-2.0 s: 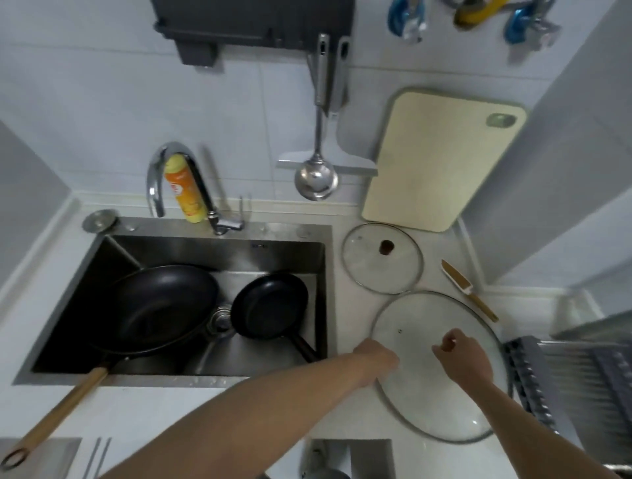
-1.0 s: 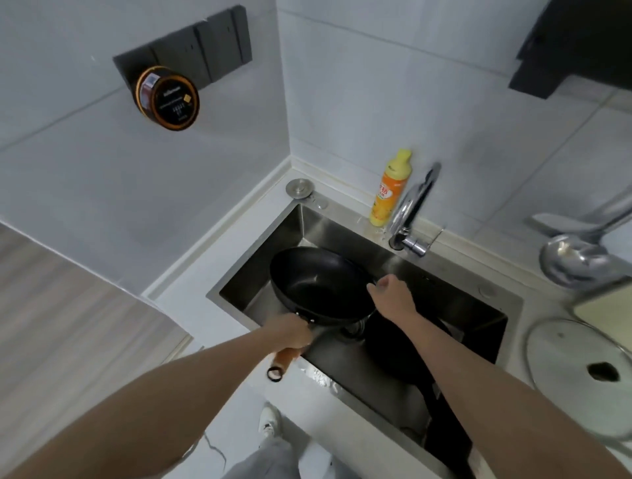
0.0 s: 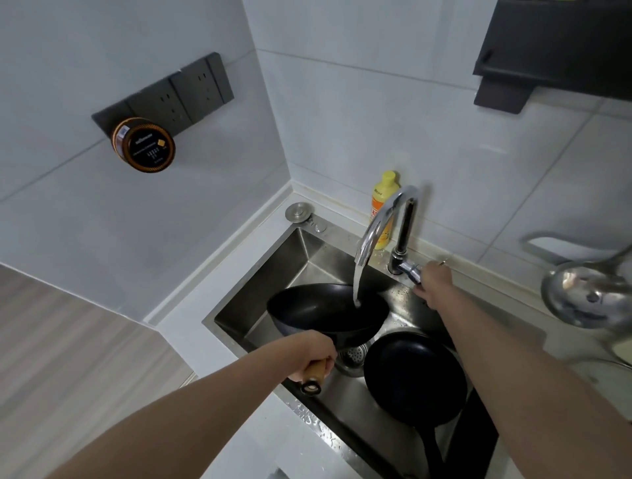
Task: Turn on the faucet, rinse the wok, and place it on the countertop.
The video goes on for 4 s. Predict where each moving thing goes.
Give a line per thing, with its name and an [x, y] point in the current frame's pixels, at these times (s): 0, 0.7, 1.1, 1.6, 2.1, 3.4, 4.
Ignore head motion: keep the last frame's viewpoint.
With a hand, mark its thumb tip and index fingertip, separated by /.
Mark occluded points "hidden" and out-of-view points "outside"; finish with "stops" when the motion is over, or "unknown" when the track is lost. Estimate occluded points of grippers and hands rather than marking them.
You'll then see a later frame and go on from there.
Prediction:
black wok with wooden handle: [327, 312] [290, 334] [266, 339] [266, 336] [248, 355] [255, 331] [263, 354]
left hand: [332, 363]/[331, 365] [314, 387]/[320, 390] [271, 420]/[284, 411] [270, 408]/[264, 402] [251, 476]/[250, 473] [265, 455]/[271, 443] outside
right hand: [425, 264]/[423, 271] [308, 350]/[305, 369] [260, 381]/[255, 394] [258, 366]/[256, 382] [246, 397]/[246, 420] [251, 389]/[254, 417] [271, 406]/[273, 433]

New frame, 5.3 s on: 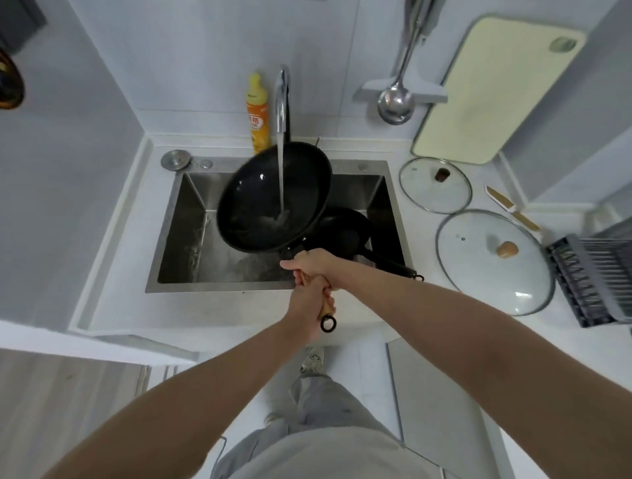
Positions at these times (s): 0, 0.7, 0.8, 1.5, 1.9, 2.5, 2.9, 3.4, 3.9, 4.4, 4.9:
black wok with wooden handle: [275, 198] [283, 230] [284, 234] [289, 189] [278, 219] [277, 205] [279, 201] [271, 212] [267, 197] [267, 206] [276, 207]

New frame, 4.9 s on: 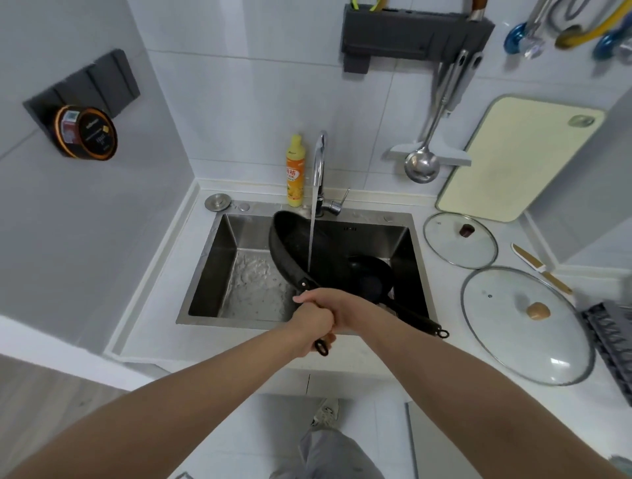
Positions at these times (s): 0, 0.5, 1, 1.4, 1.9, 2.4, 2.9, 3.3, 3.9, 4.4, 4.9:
black wok with wooden handle: [307, 253] [315, 247] [306, 244] [299, 257] [303, 258] [300, 265] [326, 253] [314, 250] [297, 254] [298, 234] [326, 276]
left hand: [318, 321]/[322, 319] [296, 356]/[288, 349] [324, 321]/[320, 327] [325, 334]/[325, 331] [338, 347]/[339, 339] [333, 312]/[336, 303] [341, 278]/[335, 276] [330, 280]/[323, 283] [327, 283]/[323, 282] [291, 302]/[288, 305] [335, 346]/[329, 347]
right hand: [299, 304]/[297, 317] [316, 293]/[310, 306] [302, 287]/[296, 302] [294, 298]/[297, 311] [301, 308]/[307, 318] [299, 291]/[300, 307] [355, 207]/[354, 203] [339, 202]/[341, 190] [304, 263]/[321, 286] [290, 292]/[284, 301] [311, 311]/[311, 323]

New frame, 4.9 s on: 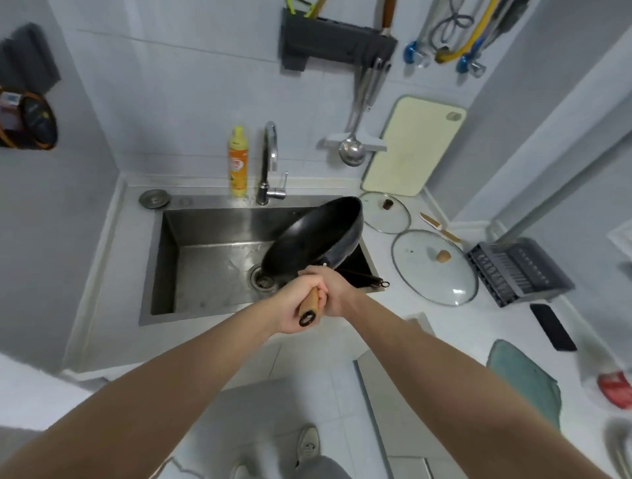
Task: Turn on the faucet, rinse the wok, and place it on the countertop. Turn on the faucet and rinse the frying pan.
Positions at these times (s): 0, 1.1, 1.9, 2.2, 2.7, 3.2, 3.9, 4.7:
black wok with wooden handle: [314, 238] outside [598, 420] [597, 406] hidden hidden hidden hidden
small black frying pan: [348, 267] [348, 267] [348, 267] [348, 267] [329, 243] [310, 224] [239, 222] [257, 211]
left hand: [328, 293]/[326, 292] outside outside [480, 355]/[484, 360] [342, 266]/[345, 266] [330, 230]/[338, 237] [268, 222]/[270, 227] [279, 219]/[290, 227]
right hand: [296, 275]/[300, 284] [575, 476]/outside outside [499, 337]/[499, 339] [361, 271]/[359, 268] [331, 239]/[329, 245] [279, 180]/[280, 183] [289, 224]/[299, 231]

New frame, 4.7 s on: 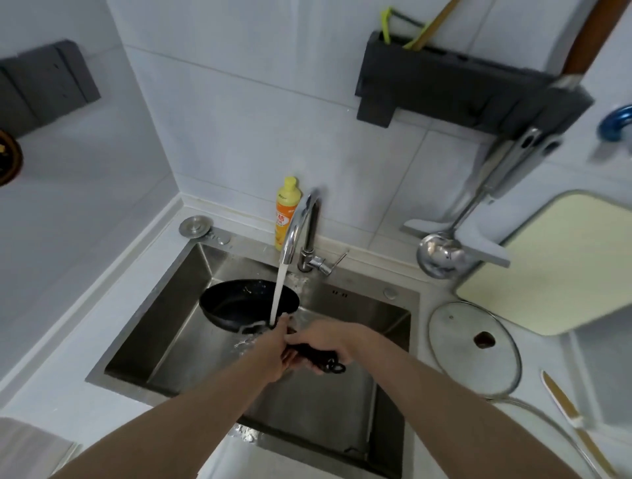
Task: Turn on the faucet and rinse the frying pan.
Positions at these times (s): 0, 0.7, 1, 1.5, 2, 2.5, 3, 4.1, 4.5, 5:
small black frying pan: [249, 304] [268, 322] [256, 310] [266, 335] [243, 312] [257, 326] [264, 325] [247, 311] [256, 324] [255, 330]
left hand: [289, 315]/[298, 332] [297, 369]/[301, 379] [290, 371]/[295, 376] [284, 376]/[292, 378] [288, 378]/[285, 380] [308, 354]/[304, 373] [297, 359]/[297, 364] [292, 332]/[293, 326] [296, 341]/[297, 338] [291, 347]/[293, 346]
right hand: [285, 339]/[292, 356] [274, 415]/[287, 417] [267, 418]/[275, 414] [267, 411]/[275, 427] [276, 419]/[283, 411] [294, 387]/[288, 405] [283, 388]/[288, 397] [347, 281]/[347, 274] [334, 270]/[342, 258] [316, 265]/[339, 246]

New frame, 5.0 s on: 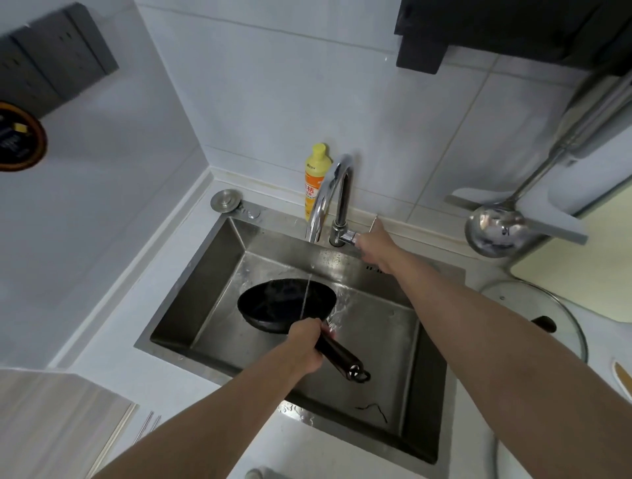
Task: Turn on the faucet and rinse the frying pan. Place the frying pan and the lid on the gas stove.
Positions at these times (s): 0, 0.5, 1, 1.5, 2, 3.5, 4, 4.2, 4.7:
small black frying pan: [286, 305] [251, 304] [249, 353] [365, 360] [396, 329] hidden hidden hidden hidden
small glass lid with dark knob: [535, 323] [535, 323] [535, 323] [535, 323] [522, 331] hidden hidden hidden hidden
left hand: [321, 326]/[324, 325] [293, 343]/[296, 334] [312, 370]/[317, 385] [373, 378]/[376, 383] [403, 350]/[403, 356] unknown
right hand: [349, 240]/[373, 220] [290, 399]/[291, 391] [291, 423]/[292, 437] [447, 371]/[452, 391] [541, 332]/[537, 317] unknown

